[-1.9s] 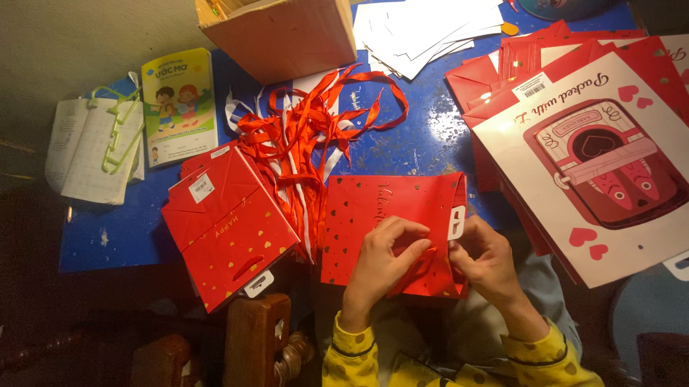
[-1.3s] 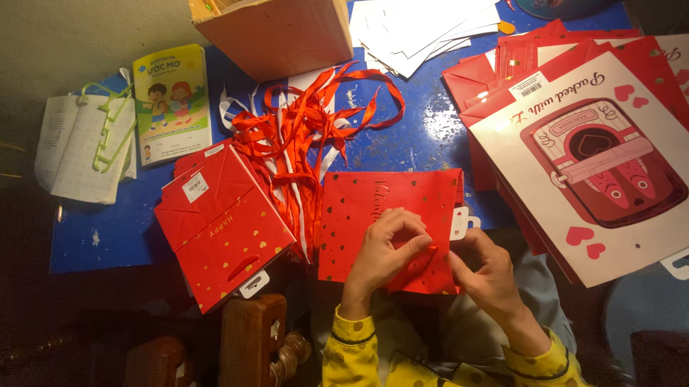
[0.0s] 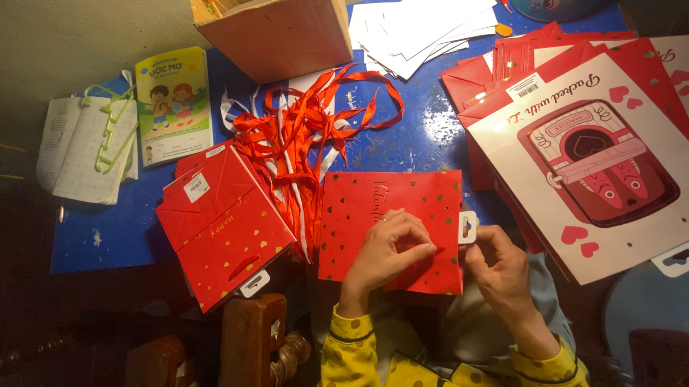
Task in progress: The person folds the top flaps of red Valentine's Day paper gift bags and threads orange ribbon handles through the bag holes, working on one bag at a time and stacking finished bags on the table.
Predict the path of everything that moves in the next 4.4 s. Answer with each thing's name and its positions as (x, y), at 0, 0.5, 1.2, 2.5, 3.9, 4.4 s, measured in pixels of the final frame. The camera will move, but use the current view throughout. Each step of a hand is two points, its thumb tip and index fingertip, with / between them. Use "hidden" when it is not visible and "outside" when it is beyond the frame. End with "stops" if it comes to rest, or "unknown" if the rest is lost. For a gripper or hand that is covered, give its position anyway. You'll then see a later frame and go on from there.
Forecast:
right hand: (467, 242)/(461, 233) (455, 257)/(449, 240) (454, 256)/(451, 239) (460, 248)/(462, 243) (451, 256)/(450, 239) (451, 252)/(450, 238)

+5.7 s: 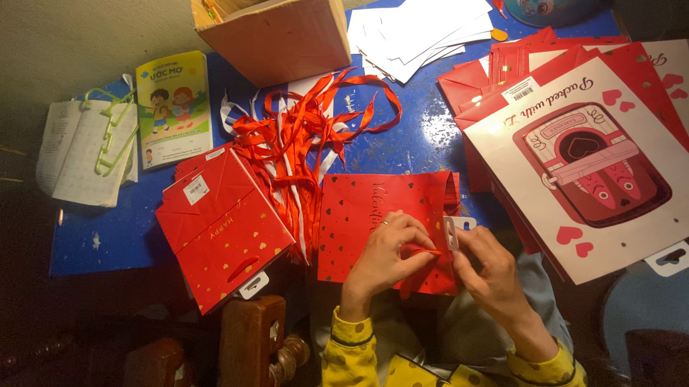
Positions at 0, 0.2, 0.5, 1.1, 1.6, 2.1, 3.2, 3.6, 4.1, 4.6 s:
right hand: (456, 254)/(449, 227) (449, 260)/(445, 232) (445, 260)/(443, 232) (448, 267)/(443, 232) (452, 262)/(443, 229) (447, 264)/(439, 230) (446, 266)/(442, 230) (448, 261)/(438, 229) (445, 265)/(440, 228) (454, 263)/(441, 228)

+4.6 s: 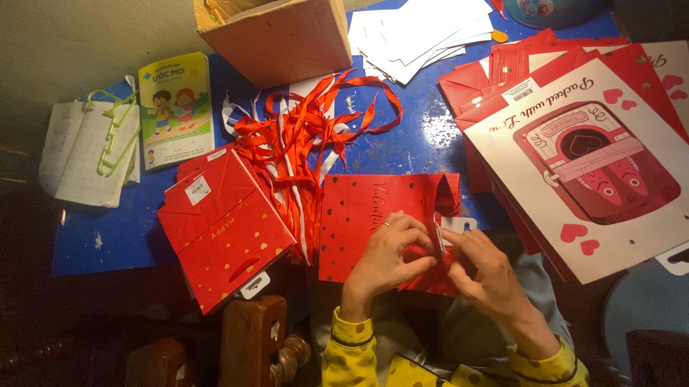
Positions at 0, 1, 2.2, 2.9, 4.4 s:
red-orange ribbon handle: (416, 279) (423, 274) (430, 271) (433, 271) (435, 265)
right hand: (455, 264)/(441, 229) (450, 260)/(440, 241) (447, 263)/(445, 240) (449, 260)/(448, 245) (451, 262)/(451, 245)

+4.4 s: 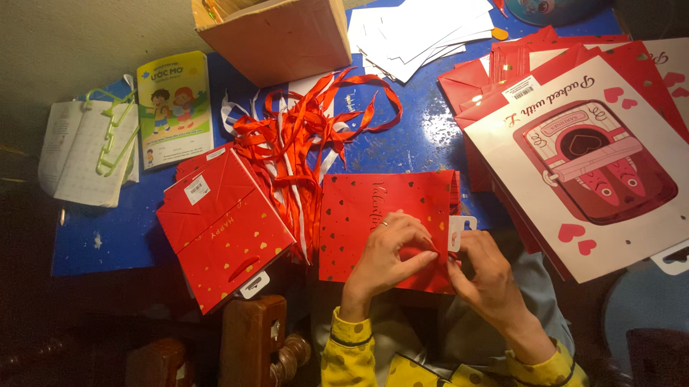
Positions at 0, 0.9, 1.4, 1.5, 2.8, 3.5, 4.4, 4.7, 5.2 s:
large red Valentine's gift bag with gold hearts: (389, 232) (390, 232) (390, 232) (390, 232) (389, 233) (390, 232) (390, 244) (433, 209) (570, 162)
red-orange ribbon handle: (435, 264) (435, 267) (435, 268) (435, 268) (436, 264) hidden hidden (493, 287) (528, 290)
left hand: (435, 255)/(427, 250) (440, 256)/(435, 249) (437, 258)/(433, 251) (437, 258)/(433, 251) (434, 257)/(433, 251) (437, 253)/(430, 248) (438, 267)/(434, 261) (434, 284)/(431, 274) (524, 298)/(524, 255)
right hand: (451, 261)/(451, 244) (450, 265)/(446, 243) (450, 265)/(449, 245) (449, 265)/(447, 245) (450, 263)/(448, 242) (473, 260)/(476, 255) (468, 263)/(455, 249) (502, 276)/(507, 262) (604, 266)/(592, 250)

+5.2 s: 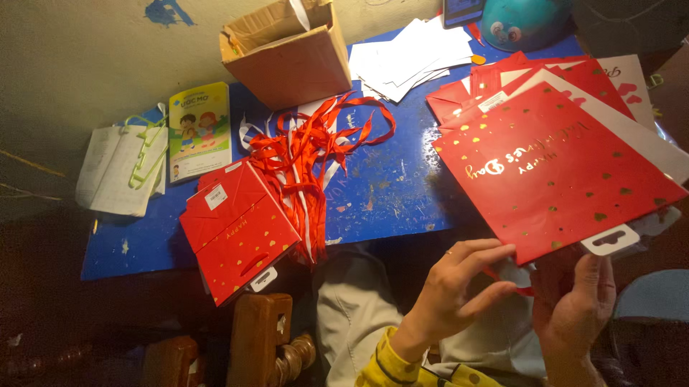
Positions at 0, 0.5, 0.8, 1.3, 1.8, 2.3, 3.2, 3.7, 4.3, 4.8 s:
large red Valentine's gift bag with gold hearts: (554, 170) (541, 153) stops
red-orange ribbon handle: (522, 290) (507, 290) (507, 289) (475, 300) (406, 217) (339, 224) hidden hidden hidden hidden
small red Valentine's gift bag with barcode: (239, 231) (239, 231) (239, 231) (239, 231) (239, 231) (239, 231) (265, 220) (402, 223) (395, 204) (397, 209)
left hand: (511, 289)/(508, 248) (486, 267)/(476, 234) (485, 309)/(481, 273) (466, 317)/(460, 309) (392, 269)/(384, 262) (371, 266)/(368, 260) (372, 271)/(368, 262) (446, 342)/(452, 333) (448, 259)/(439, 224) (444, 260)/(437, 228)
right hand: (591, 264)/(579, 249) (569, 274)/(509, 271) (574, 275)/(507, 267) (502, 259)/(455, 272) (465, 124)/(435, 145) (341, 205)/(333, 187) (366, 204)/(356, 207) (495, 260)/(481, 244) (474, 257)/(474, 247) (464, 271)/(460, 262)

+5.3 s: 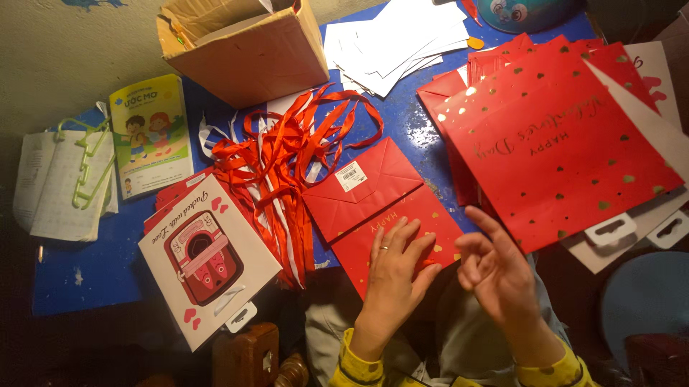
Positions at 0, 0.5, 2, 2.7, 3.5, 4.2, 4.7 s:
small red Valentine's gift bag with barcode: (385, 218) (387, 217) (383, 241) stops
left hand: (438, 266)/(430, 233) (431, 270)/(420, 256) (443, 268)/(433, 265) (430, 263)/(422, 262) (430, 282)/(421, 278) (423, 257)/(419, 251) (432, 259)/(425, 254)
right hand: (504, 237)/(474, 212) (494, 254)/(476, 245) (451, 273)/(443, 254) (453, 266)/(441, 253) (450, 272)/(441, 261) (451, 264)/(436, 252) (449, 265)/(438, 252)

